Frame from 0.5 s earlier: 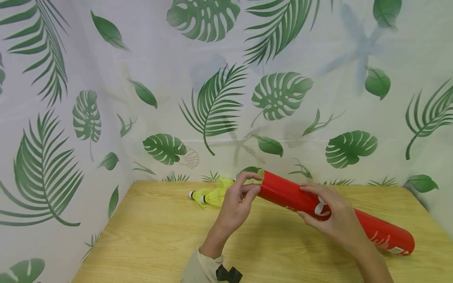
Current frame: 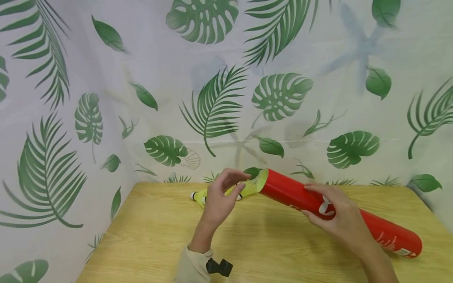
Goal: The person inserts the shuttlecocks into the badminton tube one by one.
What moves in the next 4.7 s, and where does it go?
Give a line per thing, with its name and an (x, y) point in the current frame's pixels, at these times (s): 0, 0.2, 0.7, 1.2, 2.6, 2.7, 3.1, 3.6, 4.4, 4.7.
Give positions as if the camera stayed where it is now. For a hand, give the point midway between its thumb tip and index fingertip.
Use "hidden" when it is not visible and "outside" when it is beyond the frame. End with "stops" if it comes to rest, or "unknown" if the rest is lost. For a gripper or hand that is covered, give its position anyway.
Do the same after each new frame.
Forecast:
yellow shuttlecock: (199, 197) (199, 197) (199, 197) (201, 200) (201, 204) (202, 203) (206, 195) (210, 187) (218, 173) (221, 172)
left hand: (250, 177) (235, 177) (211, 188) (211, 194) (208, 192) (208, 191) (209, 184) (211, 177) (216, 170) (220, 168)
right hand: (305, 195) (307, 194) (307, 194) (307, 195) (306, 195) (306, 194) (309, 193) (310, 188) stops

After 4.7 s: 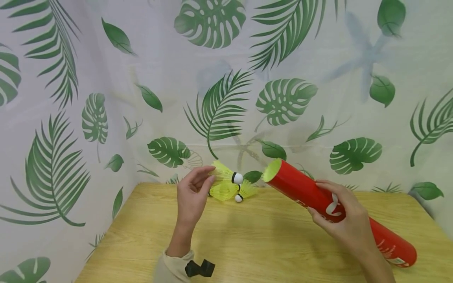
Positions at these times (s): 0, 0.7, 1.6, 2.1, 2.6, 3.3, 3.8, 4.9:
yellow shuttlecock: (226, 174) (240, 173) (263, 173) (267, 173) (269, 174) hidden hidden hidden
left hand: (223, 171) (235, 169) (264, 172) (269, 176) (272, 180) (273, 183) (261, 179) (225, 192)

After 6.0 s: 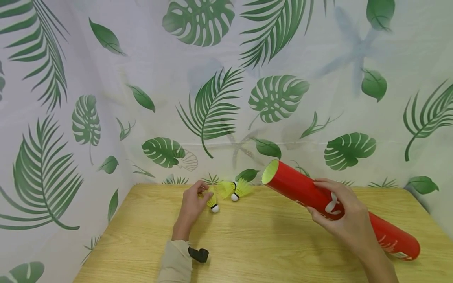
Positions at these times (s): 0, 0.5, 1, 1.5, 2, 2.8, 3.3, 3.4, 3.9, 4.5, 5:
red badminton tube: (340, 210) (341, 211) (339, 211) (338, 211) (331, 213) (326, 216) stops
yellow shuttlecock: (212, 203) (215, 195) (213, 184) (214, 175) (219, 172) (231, 174) (243, 176) (244, 176) (246, 177) (248, 176) (250, 176)
left hand: (219, 186) (217, 182) (213, 175) (212, 170) (216, 168) (227, 170) (241, 176) (244, 177) (249, 179) (253, 181) (255, 182)
right hand: (312, 192) (311, 192) (310, 192) (309, 192) (301, 193) (296, 193) (292, 195) stops

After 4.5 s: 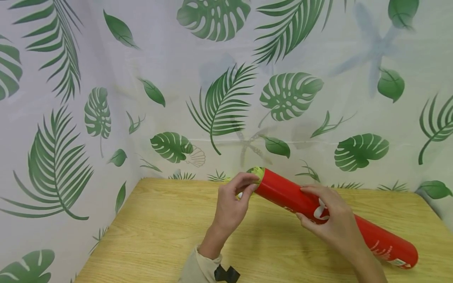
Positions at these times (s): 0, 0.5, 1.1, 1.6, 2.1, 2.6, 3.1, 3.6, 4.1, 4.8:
red badminton tube: (336, 219) (338, 216) (339, 215) (345, 215) (348, 215) (348, 214) stops
yellow shuttlecock: (233, 185) (233, 185) (233, 185) (233, 185) (233, 185) (237, 185) (237, 185) (234, 184) (234, 174) (234, 169)
left hand: (263, 179) (265, 180) (267, 181) (254, 177) (240, 180) (242, 183) (242, 184) (234, 179) (231, 171) (231, 167)
right hand: (300, 197) (301, 197) (302, 198) (309, 195) (313, 194) (314, 194) (316, 194) (317, 193) stops

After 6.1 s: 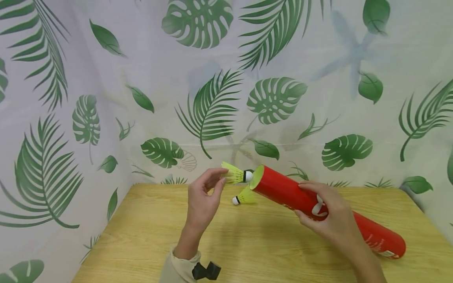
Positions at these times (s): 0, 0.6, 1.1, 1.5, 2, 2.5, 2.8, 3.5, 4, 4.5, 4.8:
red badminton tube: (328, 212) (326, 213) (324, 216) (325, 216) (324, 215) (325, 214) (325, 214) (334, 213) (343, 212) (348, 212) (350, 212)
yellow shuttlecock: (236, 175) (245, 178) (248, 183) (248, 184) (251, 178) hidden hidden hidden hidden hidden hidden
left hand: (234, 173) (244, 178) (251, 184) (253, 186) (256, 184) (256, 186) (256, 186) (252, 182) (253, 189) (252, 193) (249, 194)
right hand: (299, 195) (295, 196) (293, 199) (293, 200) (292, 199) (291, 199) (291, 200) (303, 195) (313, 192) (317, 191) (319, 191)

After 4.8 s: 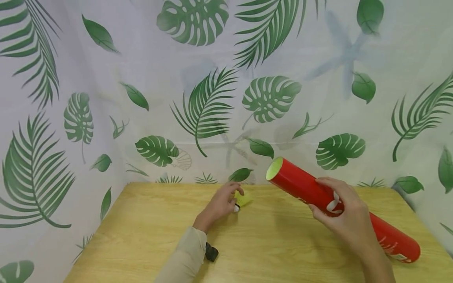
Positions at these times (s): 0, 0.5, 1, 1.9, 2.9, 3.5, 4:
red badminton tube: (343, 210) (342, 210) (342, 210) (340, 210) (330, 209) (320, 211) (316, 211)
yellow shuttlecock: (241, 200) (237, 202) (232, 204) (217, 189) (219, 176) (221, 175) (228, 178)
left hand: (245, 193) (240, 193) (237, 192) (221, 181) (217, 172) (219, 172) (227, 175)
right hand: (313, 189) (312, 189) (312, 189) (311, 189) (303, 191) (293, 194) (288, 196)

